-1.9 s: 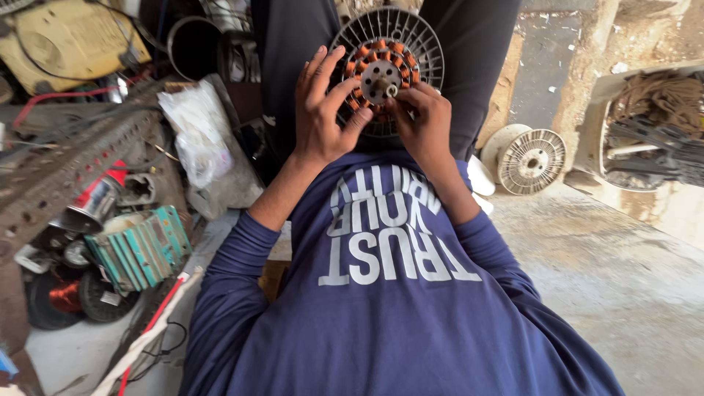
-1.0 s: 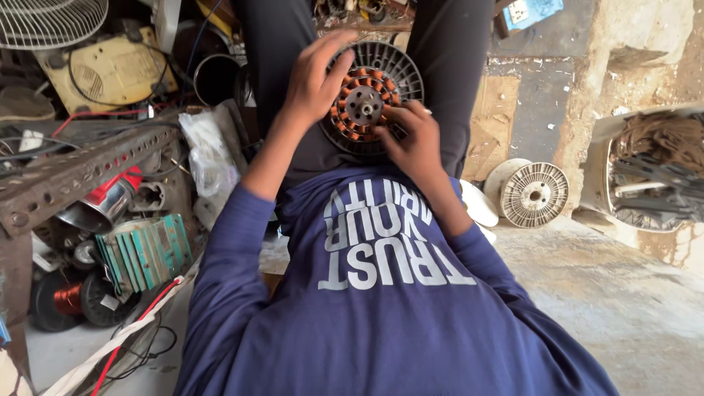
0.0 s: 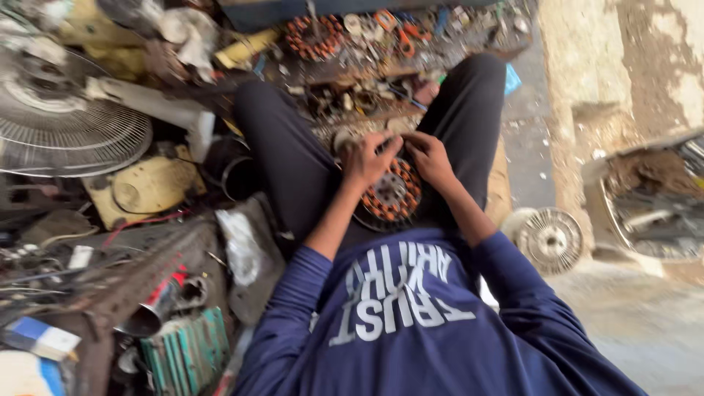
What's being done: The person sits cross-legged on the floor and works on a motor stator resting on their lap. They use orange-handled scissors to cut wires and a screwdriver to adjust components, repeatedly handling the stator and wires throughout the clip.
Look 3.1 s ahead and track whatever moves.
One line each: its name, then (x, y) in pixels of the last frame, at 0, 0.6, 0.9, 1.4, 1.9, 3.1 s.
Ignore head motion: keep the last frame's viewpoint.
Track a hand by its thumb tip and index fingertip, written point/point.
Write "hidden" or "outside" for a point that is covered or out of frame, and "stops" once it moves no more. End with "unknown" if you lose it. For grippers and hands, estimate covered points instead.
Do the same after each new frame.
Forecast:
black ribbed plastic spool: (387, 187) (390, 182) (392, 185) (396, 177) (395, 174) (397, 184)
orange-handled scissors: (406, 36) (406, 36) hidden hidden hidden (428, 44)
left hand: (401, 139)/(389, 130) (394, 138)/(389, 132) (366, 156)/(367, 151) (403, 221)/(398, 209) (401, 215)/(400, 211) (407, 78)/(408, 63)
right hand: (407, 144)/(401, 136) (409, 135)/(410, 121) (436, 166)/(446, 150) (416, 209)/(418, 203) (412, 198)/(413, 187) (431, 46)/(438, 32)

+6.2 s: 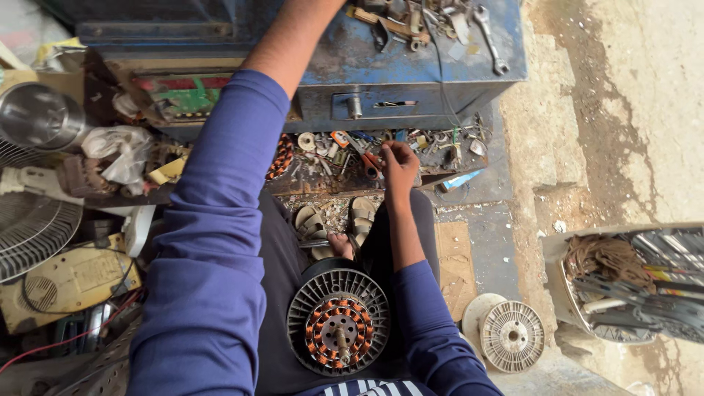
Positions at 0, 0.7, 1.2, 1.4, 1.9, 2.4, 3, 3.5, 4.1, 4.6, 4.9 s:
thin white wire sleeve: hidden hidden hidden hidden hidden (382, 324) (389, 328) (396, 321) (393, 321) (341, 383) (317, 328)
left hand: (342, 24)/(335, 28) (314, 179)/(314, 176) (311, 191)/(310, 188) (310, 191)/(310, 188) (307, 194)/(309, 189) (319, 334)/(318, 323) (340, 341)/(340, 332) (339, 349)/(342, 347) (322, 349)/(313, 349) (330, 384)/(336, 383) (309, 335)/(308, 334)

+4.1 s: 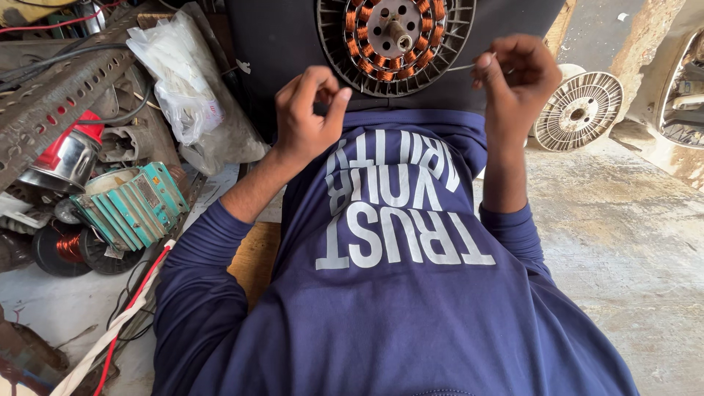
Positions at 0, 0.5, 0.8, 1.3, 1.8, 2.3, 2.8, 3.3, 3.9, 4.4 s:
orange-handled scissors: hidden hidden hidden outside (427, 122) (438, 144) (416, 144) (410, 144) (480, 116) (446, 119)
thin white wire sleeve: (461, 68) (385, 112) (363, 25) (382, 60) (399, 119) (409, 116) (411, 114) (389, 116) (343, 72) (342, 83)
left hand: (354, 86)/(342, 83) (371, 107)/(376, 113) (349, 33)/(347, 33) (374, 72)/(371, 68) (390, 127)/(387, 125) (399, 123)/(396, 120) (400, 128)/(395, 127) (385, 117)/(382, 117) (345, 84)/(340, 83) (337, 92)/(336, 87)
right hand: (480, 53)/(490, 49) outside unknown

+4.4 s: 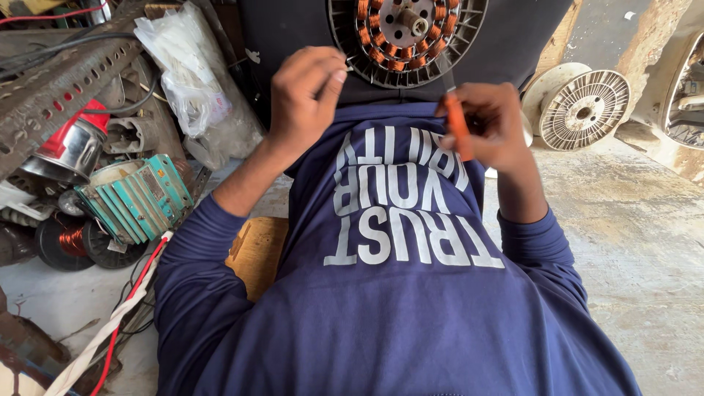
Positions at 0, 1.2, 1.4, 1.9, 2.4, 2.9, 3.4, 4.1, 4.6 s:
orange-handled scissors: (453, 105) (361, 109) (348, 117) (330, 114) (324, 113) (335, 101) outside (455, 29) (450, 13)
thin white wire sleeve: (350, 65) (325, 82) (312, 86) (291, 82) (287, 81) (289, 70) (280, 24) (373, 60) (418, 100)
left hand: (344, 74)/(344, 69) (318, 87)/(328, 90) (308, 94)/(318, 95) (287, 93)/(299, 99) (274, 86)/(291, 92) (282, 77)/(297, 79) (275, 34)/(288, 37) (364, 71)/(369, 70) (408, 96)/(409, 102)
right hand: (436, 144)/(438, 119) (366, 136)/(372, 114) (361, 152)/(367, 121) (346, 139)/(347, 109) (354, 138)/(347, 108) (369, 117)/(357, 100) (446, 45)/(470, 10) (450, 56)/(454, 51) (411, 110)/(422, 107)

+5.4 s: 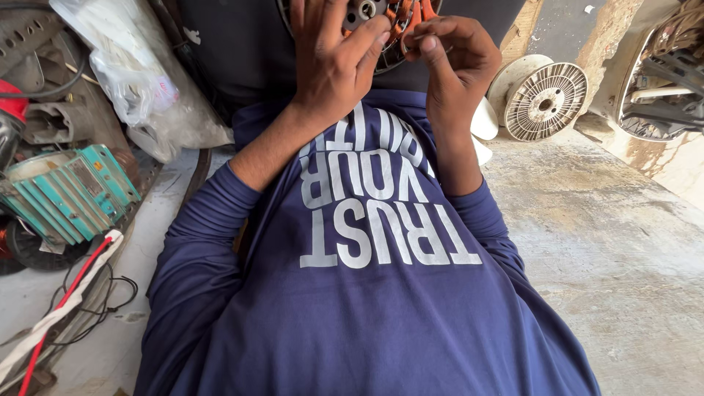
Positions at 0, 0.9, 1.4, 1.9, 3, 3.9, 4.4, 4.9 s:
copper-wound motor stator: (365, 15) (381, 28) (380, 31) hidden outside (380, 6) (378, 6) (373, 3)
thin white wire sleeve: (417, 38) (391, 22) (389, 23) (387, 21) (385, 26) hidden hidden hidden
left hand: (382, 35)/(383, 22) (380, 27)/outside (376, 26)/(382, 0) (378, 29)/(377, 7) (377, 32)/(374, 20) (382, 34)/(378, 21) (375, 34)/(376, 22) (380, 37)/(386, 16)
right hand: (428, 38)/(433, 30) (401, 28)/(404, 17) (401, 27)/(402, 17) (396, 26)/(397, 16) (389, 31)/(391, 23) (410, 28)/(410, 24) (377, 38)/(379, 29) (390, 37)/(397, 35)

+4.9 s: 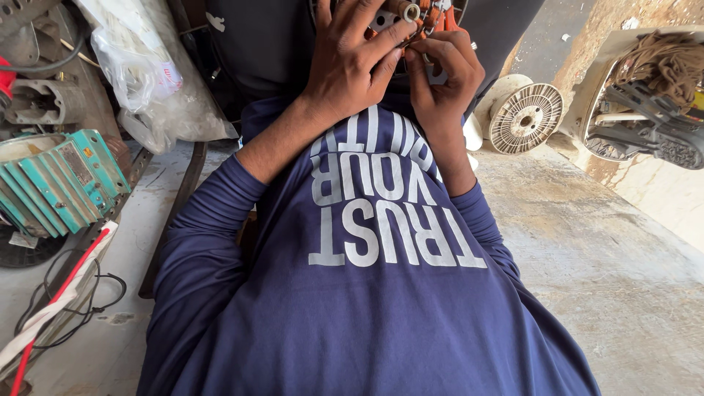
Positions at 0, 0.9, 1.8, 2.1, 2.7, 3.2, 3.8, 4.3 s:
copper-wound motor stator: (394, 15) (394, 21) (408, 21) (402, 16) (402, 21) (405, 25) (399, 30) (399, 30)
thin white wire sleeve: hidden hidden hidden (485, 41) (470, 32) (440, 48) (435, 41) (432, 39)
left hand: (397, 48)/(406, 28) (350, 74)/(343, 63) (415, 79)/(412, 70) (409, 46)/(417, 28) (407, 47)/(416, 33) (417, 44)/(427, 22) stops
right hand: (409, 49)/(417, 48) (391, 82)/(395, 77) (429, 81)/(427, 76) (480, 51)/(497, 30) (467, 42)/(473, 34) (447, 54)/(453, 48) (442, 48)/(448, 41) (437, 45)/(442, 37)

